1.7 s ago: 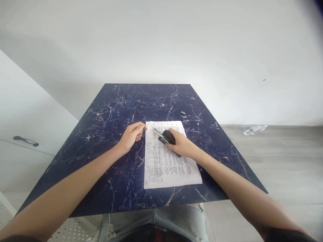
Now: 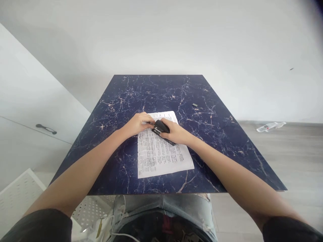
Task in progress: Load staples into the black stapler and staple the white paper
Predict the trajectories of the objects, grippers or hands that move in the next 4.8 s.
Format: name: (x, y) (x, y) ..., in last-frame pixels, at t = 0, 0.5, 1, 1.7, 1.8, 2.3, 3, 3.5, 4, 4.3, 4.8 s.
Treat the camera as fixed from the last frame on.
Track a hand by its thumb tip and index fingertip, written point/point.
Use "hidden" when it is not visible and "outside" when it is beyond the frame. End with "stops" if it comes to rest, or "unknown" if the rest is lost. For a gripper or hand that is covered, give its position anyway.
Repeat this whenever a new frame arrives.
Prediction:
black stapler with orange button: (163, 130) (163, 130) (164, 131) (165, 132) (164, 132) (159, 138) (163, 138) (164, 137) (133, 135) stops
white printed paper: (163, 144) (162, 144) (162, 144) (163, 146) (163, 146) (154, 149) (157, 147) (157, 147) (127, 145) stops
small silver staple strip: (195, 106) (195, 106) (195, 106) (195, 106) (195, 106) (195, 106) (147, 101) (130, 106) (130, 106) (130, 106) (125, 103)
left hand: (154, 127)/(155, 127) (154, 128)/(155, 126) (149, 126)/(154, 120) (158, 130)/(158, 126) (158, 130)/(157, 126) (113, 106)/(107, 104) (108, 106)/(96, 106) stops
right hand: (162, 135)/(161, 129) (162, 135)/(162, 129) (161, 135)/(161, 129) (163, 136)/(161, 129) (162, 136)/(160, 130) (154, 130)/(157, 129) (148, 105)/(146, 103) (151, 135)/(147, 131) (120, 129)/(123, 130) (142, 113)/(143, 116) (131, 107)/(130, 106)

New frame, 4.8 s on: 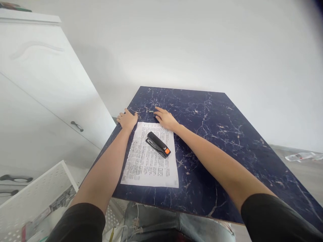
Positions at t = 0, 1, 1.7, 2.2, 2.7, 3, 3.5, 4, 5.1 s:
black stapler with orange button: (158, 145) (158, 145) (158, 145) (158, 145) (158, 145) (158, 145) (160, 142) (190, 144) (189, 142)
white printed paper: (152, 153) (152, 153) (152, 153) (152, 153) (152, 153) (152, 153) (152, 153) (188, 160) (195, 156)
left hand: (136, 113)/(126, 111) (136, 113)/(125, 111) (136, 112)/(126, 110) (137, 112)/(125, 110) (137, 112)/(126, 110) (136, 112)/(126, 110) (137, 112)/(126, 110) (142, 113)/(140, 109) (166, 118)/(178, 122)
right hand: (158, 116)/(155, 115) (179, 126)/(180, 131) (157, 118)/(156, 113) (205, 120)/(202, 115) (168, 118)/(164, 114) (146, 116)/(143, 111) (163, 149)/(163, 143) (197, 149)/(195, 143) (203, 139)/(194, 135)

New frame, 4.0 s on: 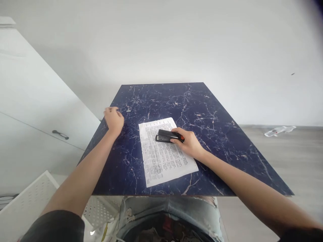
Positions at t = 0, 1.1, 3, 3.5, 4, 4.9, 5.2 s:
black stapler with orange button: (169, 136) (167, 134) (172, 134) (163, 129) (172, 135) stops
small silver staple strip: (128, 111) (128, 111) (128, 111) (128, 111) (128, 111) (134, 116) (142, 121)
small silver staple strip: hidden hidden hidden (149, 124) (173, 117) (197, 118) (199, 111)
left hand: (120, 113)/(119, 110) (139, 115)/(156, 117) (144, 120)/(145, 118) (148, 121)/(150, 119) (137, 116)/(139, 117) (134, 116)/(135, 116) (146, 120)/(150, 120)
right hand: (172, 139)/(171, 135) (177, 130)/(169, 127) unknown

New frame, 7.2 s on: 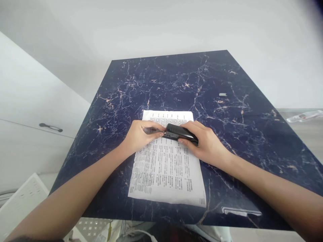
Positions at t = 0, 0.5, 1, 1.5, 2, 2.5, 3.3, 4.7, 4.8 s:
black stapler with orange button: (181, 134) (181, 134) (185, 137) (181, 148) (215, 118) (211, 148) (199, 152) (197, 152) (196, 152)
white printed paper: (168, 155) (168, 155) (168, 155) (168, 155) (166, 148) (152, 137) stops
left hand: (164, 134)/(165, 130) (164, 134)/(166, 129) (156, 139)/(162, 127) (170, 158)/(170, 139) (187, 199)/(202, 174) (177, 166)/(188, 146) (178, 166)/(188, 148) stops
right hand: (182, 138)/(180, 135) (183, 138)/(180, 134) (184, 141)/(183, 136) (180, 157)/(179, 146) (212, 125)/(215, 120) (215, 154)/(205, 152) (192, 146)/(195, 155) (190, 148)/(196, 156) (188, 149)/(195, 155)

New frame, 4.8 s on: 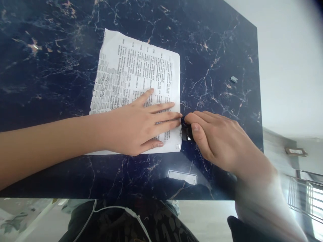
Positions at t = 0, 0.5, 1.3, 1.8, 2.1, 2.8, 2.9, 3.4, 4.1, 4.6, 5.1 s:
black stapler with orange button: (190, 132) (203, 133) (160, 89) (207, 113) (193, 101) (207, 113) (205, 115) (168, 100) (91, 76) (115, 89) (173, 109)
white printed paper: (138, 96) (138, 96) (144, 104) (177, 100) (173, 109) (196, 121) (196, 121) (152, 112) (79, 97) (103, 100) (163, 118)
right hand: (190, 125)/(190, 134) (198, 138)/(203, 134) (154, 80)/(160, 76) (207, 104)/(208, 100) (194, 91)/(197, 85) (242, 74)/(233, 68) (222, 79)/(218, 69) (166, 47)/(172, 35) (71, 10)/outside (131, 74)/(128, 55) (187, 95)/(181, 79)

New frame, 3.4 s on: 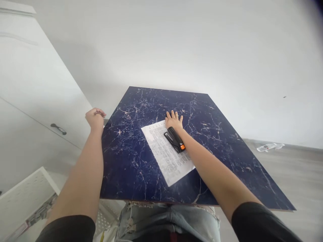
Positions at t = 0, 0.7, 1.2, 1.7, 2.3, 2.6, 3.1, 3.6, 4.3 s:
black stapler with orange button: (175, 140) (136, 137) (148, 140) (179, 144) (185, 138) (184, 138) (185, 139) (184, 136) (183, 137)
white printed paper: (168, 150) (131, 148) (143, 147) (175, 150) (180, 151) stops
left hand: (100, 118)/(104, 113) (101, 117)/(104, 113) (105, 116)/(108, 114) (155, 127)/(161, 128) (169, 145)/(170, 135) (169, 145)/(169, 136) (170, 148)/(169, 133) (165, 124)/(162, 120) (164, 124)/(166, 127)
right hand: (166, 118)/(167, 112) (134, 119)/(130, 112) (155, 132)/(152, 125) (183, 135)/(177, 128) (187, 137)/(182, 131) (184, 139)/(177, 131) (195, 141)/(186, 137) (184, 140)/(179, 134) (182, 141)/(182, 138)

